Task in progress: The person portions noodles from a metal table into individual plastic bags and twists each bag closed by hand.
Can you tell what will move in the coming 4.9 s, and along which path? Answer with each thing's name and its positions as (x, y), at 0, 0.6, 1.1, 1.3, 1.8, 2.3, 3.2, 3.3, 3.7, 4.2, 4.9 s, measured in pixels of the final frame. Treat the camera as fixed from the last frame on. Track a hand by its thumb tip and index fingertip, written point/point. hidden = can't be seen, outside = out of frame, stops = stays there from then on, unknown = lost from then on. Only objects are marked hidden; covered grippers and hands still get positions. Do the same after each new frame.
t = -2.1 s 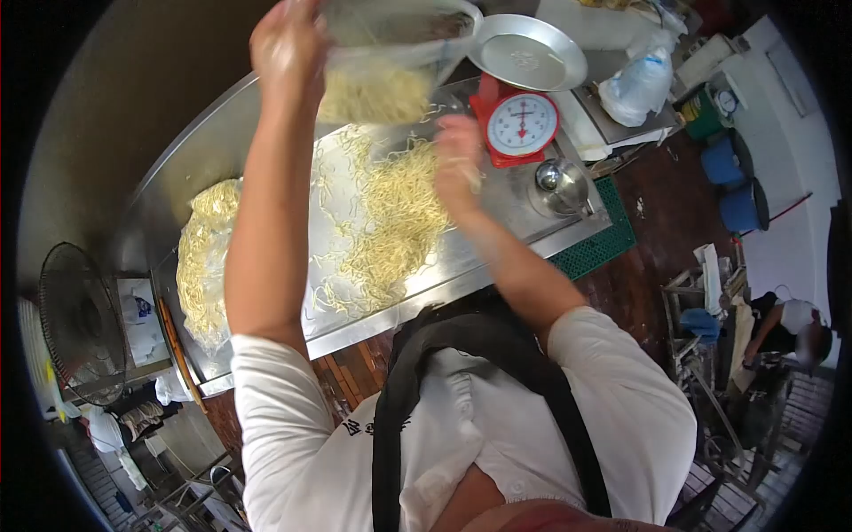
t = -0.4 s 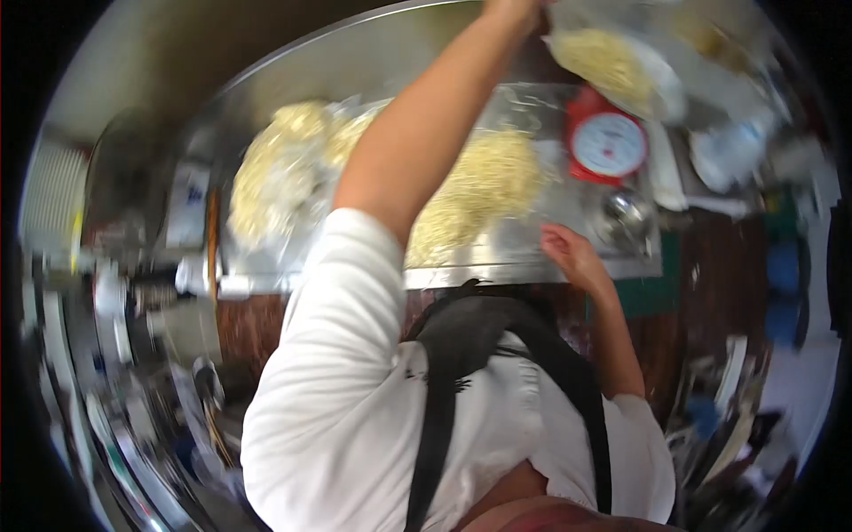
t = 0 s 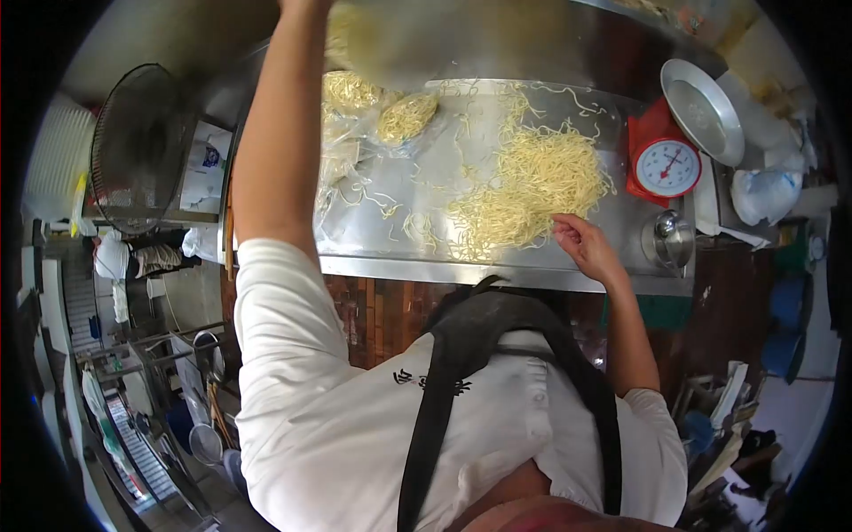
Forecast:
clear plastic bag of noodles: (357, 32) (363, 91) hidden hidden hidden hidden hidden hidden hidden hidden hidden
clear plastic bag of noodles: hidden hidden hidden (791, 211) (814, 203) (555, 255) (494, 88) (532, 72) (478, 145) (504, 181) (475, 136)
handful of yellow noodles: hidden hidden hidden hidden hidden hidden (552, 141) (536, 154) (482, 150) (505, 179) hidden
left hand: outside (375, 108)/(358, 98) (587, 208)/(582, 197) (584, 217)/(581, 209) (626, 214)/(623, 214) (530, 223)/(547, 209) (460, 81)/(453, 81) (510, 88)/(503, 86) (471, 177)/(466, 179) (493, 190)/(498, 157) (434, 147)/(445, 125)
right hand: (559, 237)/(555, 219) (684, 225)/(689, 210) (781, 216)/(784, 220) (799, 215)/(797, 216) (819, 230)/(819, 212) (582, 175)/(569, 179) (564, 134)/(561, 102) (539, 138)/(535, 106) (494, 184)/(491, 163) (510, 197)/(508, 176) (554, 177)/(555, 172)

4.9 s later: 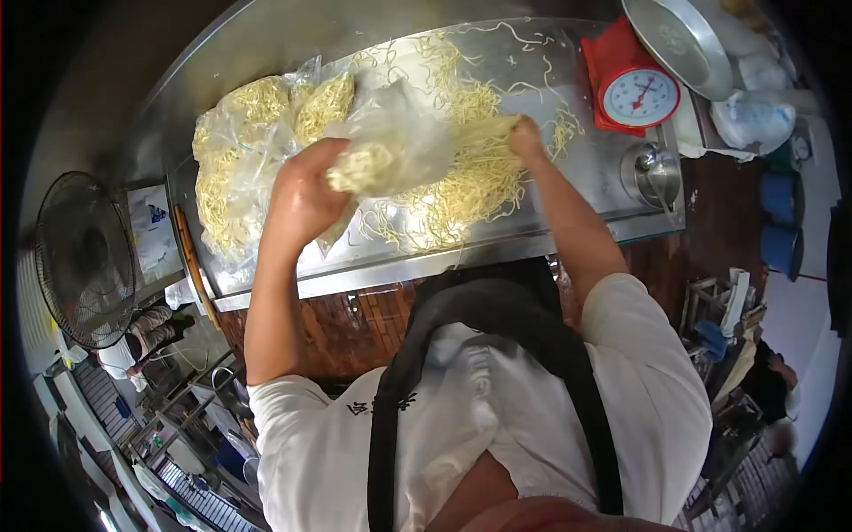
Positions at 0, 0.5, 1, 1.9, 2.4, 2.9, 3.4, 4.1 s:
clear plastic bag of noodles: (393, 149) (386, 174) (396, 168) (391, 180) (380, 184) (454, 135) (732, 68) (746, 72)
left hand: (346, 182)/(350, 150) (421, 215)/(391, 198) (430, 172)/(421, 151) (382, 194)/(368, 177) (367, 194)/(368, 183) (346, 101)/(356, 90) (720, 14)/(713, 20) (733, 17)/(733, 25)
right hand: (508, 132)/(508, 124) (485, 148)/(478, 129) (432, 163)/(414, 154) (465, 87)/(465, 67) (382, 160)/(367, 141) (575, 76)/(546, 36) (742, 83)/(727, 68) (816, 177)/(807, 164)

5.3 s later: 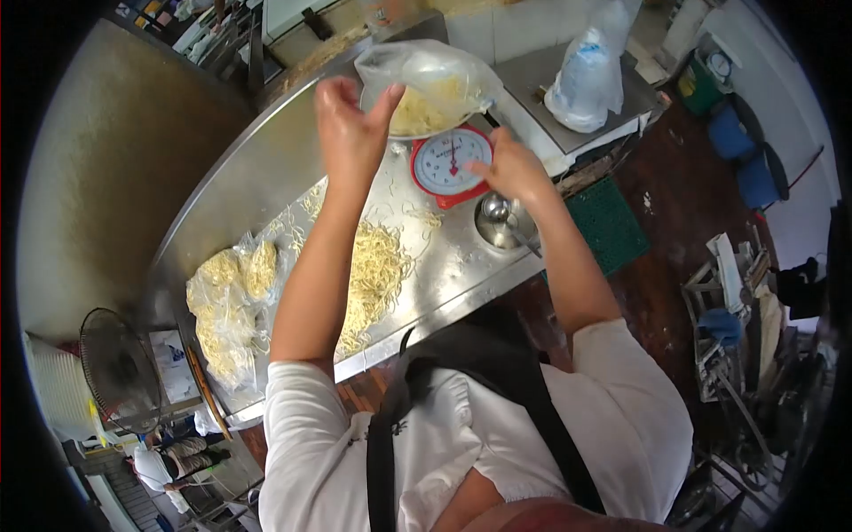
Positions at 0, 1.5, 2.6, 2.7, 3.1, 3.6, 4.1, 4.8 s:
clear plastic bag of noodles: (429, 93) (275, 328) hidden hidden (298, 333) (298, 330) (271, 346) (279, 343)
handful of yellow noodles: hidden hidden (278, 278) (282, 265) (249, 232) (308, 257) (276, 335) hidden
left hand: (399, 95)/(356, 86) (252, 317)/(261, 319) (263, 274)/(267, 263) (264, 271)/(264, 256) (354, 284)/(352, 271) (306, 328)/(297, 320) (252, 335)/(258, 333) (244, 335)/(253, 337)
right hand: (475, 160)/(491, 139) (274, 273)/(274, 270) (279, 281)/(272, 261) (294, 279)/(287, 268) (244, 220)/(234, 217) (302, 252)/(301, 246) (280, 341)/(273, 330) (298, 327)/(295, 309)

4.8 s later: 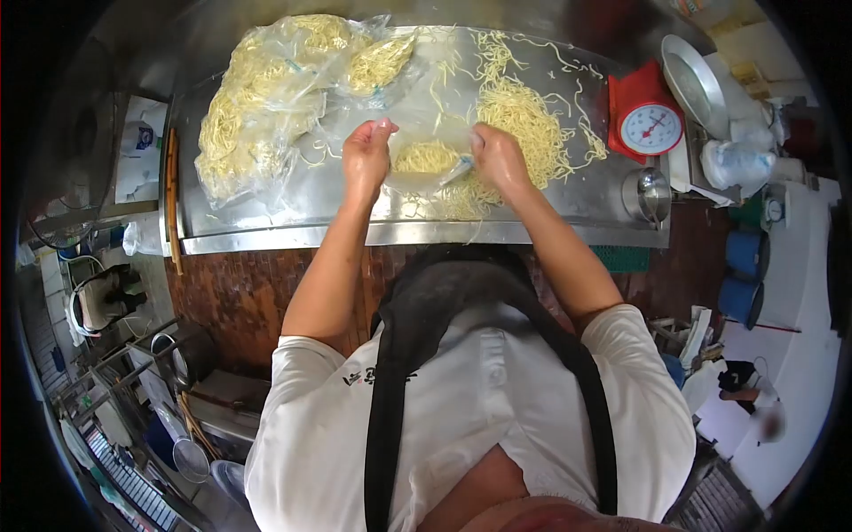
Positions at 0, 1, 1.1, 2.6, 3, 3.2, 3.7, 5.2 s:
clear plastic bag of noodles: hidden hidden hidden (803, 191) (702, 213) (611, 231) (386, 164) (467, 97)
left hand: (385, 121)/(395, 132) (378, 115)/(391, 125) (376, 116)/(388, 125) (644, 160)/(630, 153) (690, 175)/(674, 161) (594, 198)/(591, 190) (329, 145)/(362, 136) (447, 132)/(441, 119)
right hand: (465, 157)/(467, 133) (457, 168)/(453, 153) (453, 144)/(449, 139) (806, 209)/(807, 202) (732, 200)/(704, 193) (659, 204)/(638, 202) (507, 127)/(511, 94) (485, 163)/(480, 135)

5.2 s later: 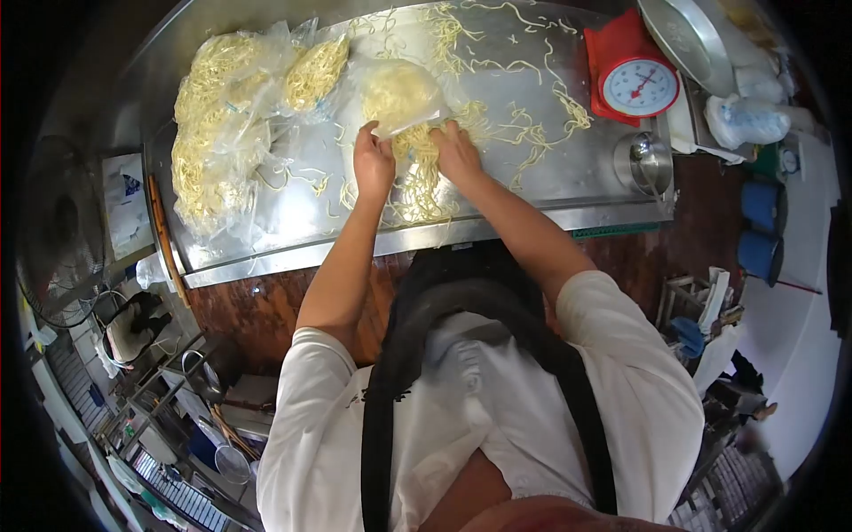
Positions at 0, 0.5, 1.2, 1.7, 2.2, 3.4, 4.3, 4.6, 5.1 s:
clear plastic bag of noodles: (402, 96) (410, 115) (403, 132) (393, 142) (370, 158) (753, 59) (735, 73) (762, 103) (475, 169)
left hand: (387, 140)/(378, 127) (377, 117)/(379, 121) (362, 113)/(371, 120) (355, 122)/(366, 127) (337, 137)/(347, 143) outside (736, 40)/outside unknown
right hand: (444, 159)/(432, 129) (435, 135)/(439, 104) (431, 150)/(431, 136) (417, 157)/(426, 150) (369, 149)/(362, 143) (796, 183)/(808, 158) (692, 221)/(694, 195) (758, 190)/(785, 179) (539, 148)/(541, 142)

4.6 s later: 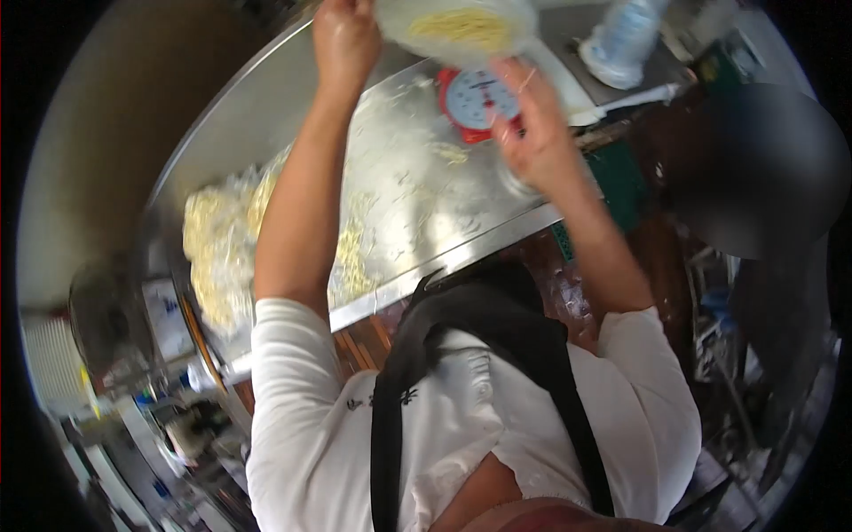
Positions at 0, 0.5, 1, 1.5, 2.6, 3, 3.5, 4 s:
clear plastic bag of noodles: (459, 27) (300, 258) (291, 295) (254, 225) (274, 264) (293, 279) (288, 256) (301, 283)
left hand: outside (264, 220)/(264, 218) (262, 290)/(269, 284) (284, 254)/(291, 248) (287, 263)/(291, 263) (300, 271)/(305, 268) (299, 261)/(291, 255) (316, 262)/(314, 254)
right hand: (497, 109)/(497, 64) (338, 217)/(338, 213) (327, 280)/(330, 258) (306, 280)/(296, 254) (311, 277)/(310, 274) (299, 253)/(298, 244) (311, 260)/(303, 250) (315, 256)/(311, 253)

